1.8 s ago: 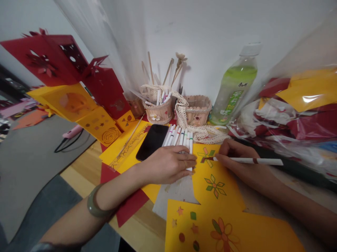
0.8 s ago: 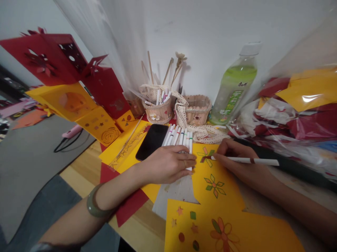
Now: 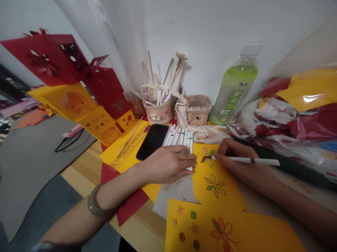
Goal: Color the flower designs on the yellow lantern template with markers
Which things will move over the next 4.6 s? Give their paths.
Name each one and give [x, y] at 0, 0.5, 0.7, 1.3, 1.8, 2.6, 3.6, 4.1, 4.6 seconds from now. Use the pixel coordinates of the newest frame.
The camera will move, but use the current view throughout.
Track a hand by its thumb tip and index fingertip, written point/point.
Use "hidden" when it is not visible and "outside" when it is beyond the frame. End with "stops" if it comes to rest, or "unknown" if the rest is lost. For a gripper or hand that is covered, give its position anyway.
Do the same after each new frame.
white marker with brown band: [243, 160] [243, 161] [241, 162] [243, 162] [246, 162] [246, 162] [264, 151] [265, 149] [307, 183]
white marker cap: [189, 169] [189, 169] [189, 169] [189, 169] [189, 168] [189, 169] [189, 165] [189, 158] [190, 192]
left hand: [195, 174]/[197, 165] [195, 174]/[198, 166] [196, 174]/[197, 166] [195, 174]/[197, 166] [196, 175]/[198, 166] [196, 174]/[197, 165] [195, 171]/[199, 162] [190, 160]/[194, 155] [200, 200]/[202, 193]
right hand: [215, 153]/[226, 161] [214, 155]/[224, 162] [212, 157]/[223, 163] [212, 157]/[223, 163] [216, 156]/[227, 162] [215, 156]/[227, 163] [229, 136]/[241, 150] [232, 136]/[239, 149] [242, 170]/[256, 180]

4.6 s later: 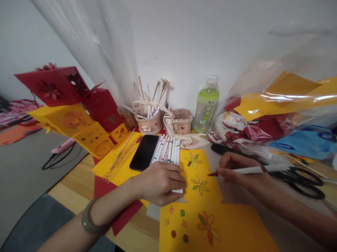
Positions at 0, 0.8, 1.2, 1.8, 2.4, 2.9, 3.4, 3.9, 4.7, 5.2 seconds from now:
white marker with brown band: [250, 170] [244, 192] [244, 192] [245, 192] [245, 192] [245, 192] [245, 192] [246, 193] [249, 192] [249, 192]
right hand: [213, 166]/[224, 173] [208, 182]/[223, 191] [210, 184]/[223, 191] [209, 183]/[223, 191] [209, 184]/[223, 192] [210, 184]/[224, 192] [210, 184]/[224, 191] [210, 185]/[225, 192] [212, 185]/[227, 190] [214, 186]/[228, 191]

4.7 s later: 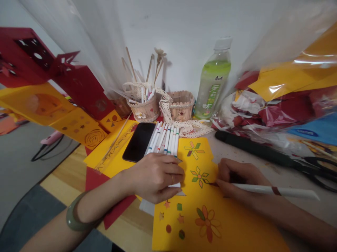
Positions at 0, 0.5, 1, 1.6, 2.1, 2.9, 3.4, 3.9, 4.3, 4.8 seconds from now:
white marker with brown band: [262, 189] [262, 189] [259, 188] [260, 187] [256, 187] stops

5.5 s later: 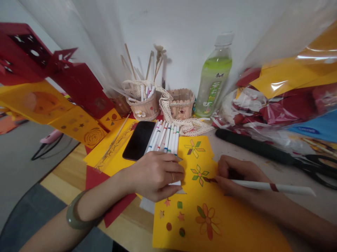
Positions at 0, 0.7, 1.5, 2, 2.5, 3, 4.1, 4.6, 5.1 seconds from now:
white marker with brown band: [261, 186] [261, 186] [259, 185] [260, 186] [266, 170] [275, 166] [290, 219] [293, 226] [288, 220]
yellow lantern template with flower designs: [206, 204] [206, 204] [206, 204] [206, 204] [206, 204] [206, 204] [214, 208] [219, 202] [219, 199]
white marker cap: [175, 183] [176, 183] [175, 183] [176, 183] [177, 175] hidden hidden hidden hidden
left hand: [182, 187]/[183, 182] [183, 187]/[184, 182] [182, 187]/[183, 182] [182, 187]/[183, 182] [181, 179]/[187, 170] [161, 198]/[178, 183] outside outside/[222, 234] outside/[220, 232]
right hand: [214, 175]/[231, 183] [214, 175]/[232, 183] [213, 173]/[229, 181] [214, 175]/[231, 183] [220, 157]/[237, 172] [232, 151]/[243, 165] [231, 199]/[252, 209] [237, 206]/[253, 215] [236, 196]/[255, 209]

